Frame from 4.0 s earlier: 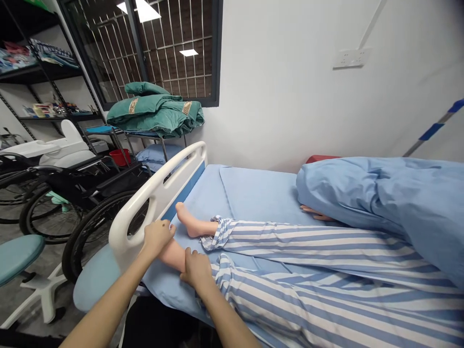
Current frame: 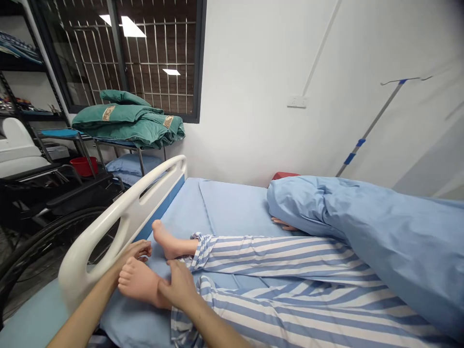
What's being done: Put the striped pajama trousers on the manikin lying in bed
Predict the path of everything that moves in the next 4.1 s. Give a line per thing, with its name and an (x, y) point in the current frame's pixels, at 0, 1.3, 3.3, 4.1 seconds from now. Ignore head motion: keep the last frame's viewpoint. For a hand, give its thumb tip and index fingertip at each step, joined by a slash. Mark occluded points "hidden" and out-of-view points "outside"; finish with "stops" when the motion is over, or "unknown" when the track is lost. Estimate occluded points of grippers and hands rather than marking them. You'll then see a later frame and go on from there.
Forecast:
left hand: (141, 263)/(145, 274) (168, 242)/(160, 246) (167, 236)/(160, 242) (167, 237)/(160, 243)
right hand: (163, 281)/(166, 264) (167, 258)/(173, 241) stops

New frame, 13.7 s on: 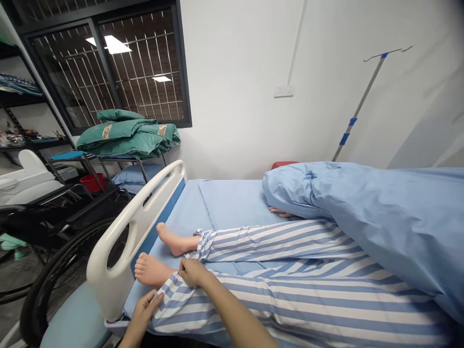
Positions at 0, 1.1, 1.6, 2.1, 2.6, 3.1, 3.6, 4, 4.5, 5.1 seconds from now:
blue and white striped pajama trousers: (290, 269) (279, 261) (273, 262) (277, 262) (282, 260) (271, 258) (274, 257) (272, 258) (277, 259) (280, 258)
right hand: (181, 273)/(179, 272) (198, 241)/(195, 237) (174, 244)/(168, 238) (205, 237)/(202, 237) (212, 239)/(213, 244) (192, 226)/(195, 230) (202, 219)/(202, 228) (206, 217)/(207, 225) (207, 215)/(207, 224) (217, 213)/(217, 222)

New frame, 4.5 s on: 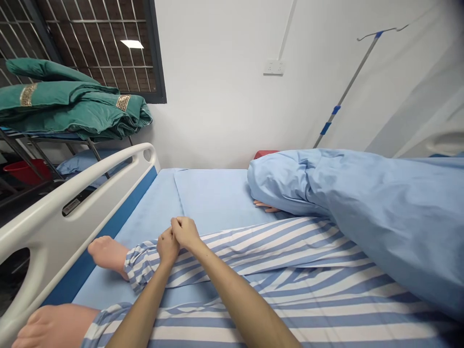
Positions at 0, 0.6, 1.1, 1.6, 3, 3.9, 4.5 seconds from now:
blue and white striped pajama trousers: (268, 279) (272, 278) (272, 276) (275, 277) (288, 280) (288, 278) (289, 274)
left hand: (175, 230)/(178, 235) (186, 223)/(186, 234) (189, 224)/(193, 233) (194, 224)/(196, 234) (221, 213)/(220, 223) (226, 216)/(230, 226) (241, 215)/(245, 222)
right hand: (175, 220)/(174, 233) (189, 217)/(188, 230) (195, 215)/(197, 225) (201, 220)/(199, 232) (225, 213)/(220, 225) (233, 213)/(230, 223) (248, 206)/(247, 215)

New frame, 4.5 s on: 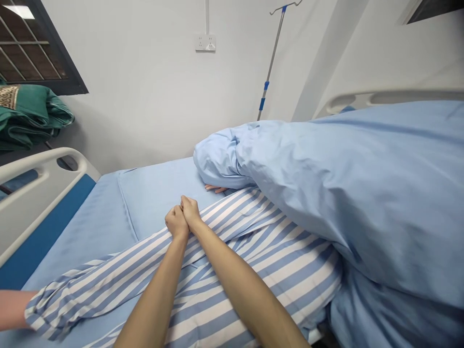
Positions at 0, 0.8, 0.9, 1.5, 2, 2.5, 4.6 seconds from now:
blue and white striped pajama trousers: (225, 251) (223, 261) (219, 260) (218, 262) (222, 258) (226, 261) (224, 265)
left hand: (179, 209)/(185, 215) (187, 197)/(192, 206) (191, 190)/(192, 199) (199, 197)/(204, 208) (212, 185)/(212, 195) unknown
right hand: (184, 198)/(184, 207) (192, 197)/(191, 209) (196, 194)/(195, 205) (199, 195)/(200, 203) (214, 187)/(213, 198) (216, 187)/(216, 196) (239, 180)/(236, 187)

